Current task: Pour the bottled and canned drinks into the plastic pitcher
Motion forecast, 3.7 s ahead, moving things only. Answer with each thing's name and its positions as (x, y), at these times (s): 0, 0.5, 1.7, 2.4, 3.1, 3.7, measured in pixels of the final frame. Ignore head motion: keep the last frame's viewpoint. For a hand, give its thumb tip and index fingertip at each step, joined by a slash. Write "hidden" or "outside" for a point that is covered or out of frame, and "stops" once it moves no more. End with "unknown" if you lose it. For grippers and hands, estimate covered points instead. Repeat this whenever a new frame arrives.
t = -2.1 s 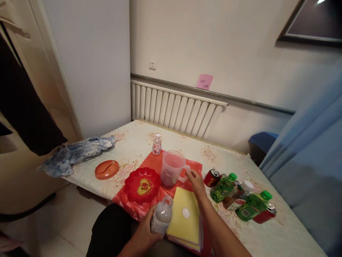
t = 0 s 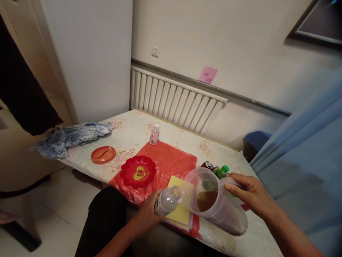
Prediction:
left hand: (165, 217)/(166, 190) (164, 218)/(166, 192) (160, 220)/(166, 194) stops
right hand: (223, 183)/(232, 194) (218, 182)/(227, 192) (213, 182)/(223, 191) (212, 183)/(221, 191) (211, 183)/(222, 191) (209, 183)/(220, 190)

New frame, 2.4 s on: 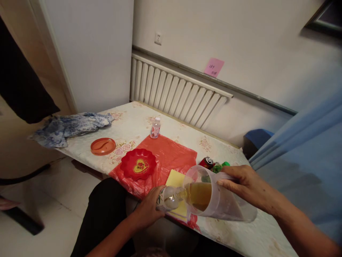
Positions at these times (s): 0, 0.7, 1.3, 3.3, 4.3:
clear bottle with white label: (168, 198) (168, 199) (168, 199) (157, 196) (167, 200)
white bottle cap: (178, 192) (178, 192) (178, 192) (178, 192) (187, 190)
translucent plastic pitcher: (216, 195) (215, 195) (214, 194) (170, 152) (170, 152)
left hand: (159, 213)/(167, 188) (159, 213)/(167, 189) (160, 213)/(166, 189) (154, 211)/(159, 186) (159, 216)/(166, 190)

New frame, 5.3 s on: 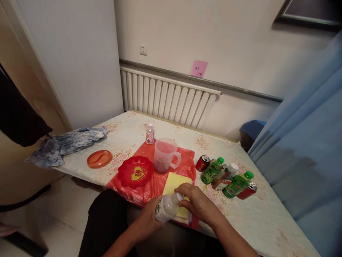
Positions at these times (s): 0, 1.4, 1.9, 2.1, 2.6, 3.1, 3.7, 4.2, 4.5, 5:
clear bottle with white label: (167, 208) (166, 209) (167, 210) (167, 210) (168, 210) (167, 209) (168, 211) (168, 209) (169, 204) (179, 202)
white bottle cap: (179, 196) (179, 195) (179, 195) (179, 196) (180, 197) (181, 196) (180, 197) (180, 194) (179, 190) (188, 189)
left hand: (161, 223)/(168, 199) (161, 224)/(169, 199) (161, 225)/(168, 199) (161, 225)/(169, 200) (161, 225)/(169, 201) (162, 226)/(170, 203) (163, 227)/(170, 204) (165, 225)/(171, 202) (164, 220)/(171, 194) (183, 214)/(180, 190)
right hand: (178, 203)/(174, 197) (178, 200)/(173, 195) (176, 197)/(177, 192) (178, 204)/(173, 190) (179, 203)/(174, 195) (180, 203)/(175, 197) (183, 204)/(175, 197) (181, 202)/(174, 192) (180, 204)/(178, 182) (176, 216)/(178, 195)

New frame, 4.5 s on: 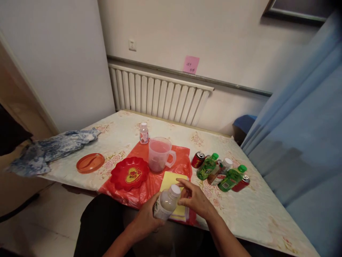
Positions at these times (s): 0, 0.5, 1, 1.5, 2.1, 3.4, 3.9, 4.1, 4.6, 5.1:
clear bottle with white label: (166, 204) (176, 201) (201, 199) (245, 199) (247, 191) (244, 191) stops
white bottle cap: (175, 190) (183, 188) (210, 185) (260, 193) (259, 184) (256, 185) stops
left hand: (161, 221)/(167, 194) (179, 213)/(176, 189) (184, 206)/(182, 186) (162, 186)/(162, 185) stops
right hand: (176, 203)/(174, 181) (173, 217)/(175, 195) (201, 207)/(201, 192) (244, 200)/(250, 198) (244, 191)/(249, 192) (237, 198)/(241, 196) stops

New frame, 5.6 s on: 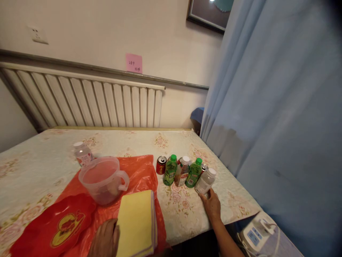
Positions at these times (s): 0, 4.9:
clear bottle with white label: (205, 182) (161, 195)
white bottle cap: (212, 171) (186, 182)
small bottle with pink label: (83, 155) (65, 249)
small bottle's white cap: (78, 144) (125, 200)
left hand: (117, 227)/(117, 221) outside/(94, 250)
right hand: (201, 193)/(206, 188) (120, 202)/(125, 196)

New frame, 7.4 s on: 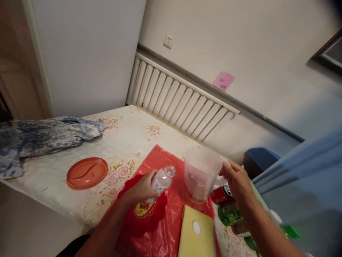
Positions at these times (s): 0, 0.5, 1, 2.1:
right hand: (222, 163)/(222, 173) (215, 161)/(222, 170) (209, 158)/(218, 165) (203, 156)/(216, 160)

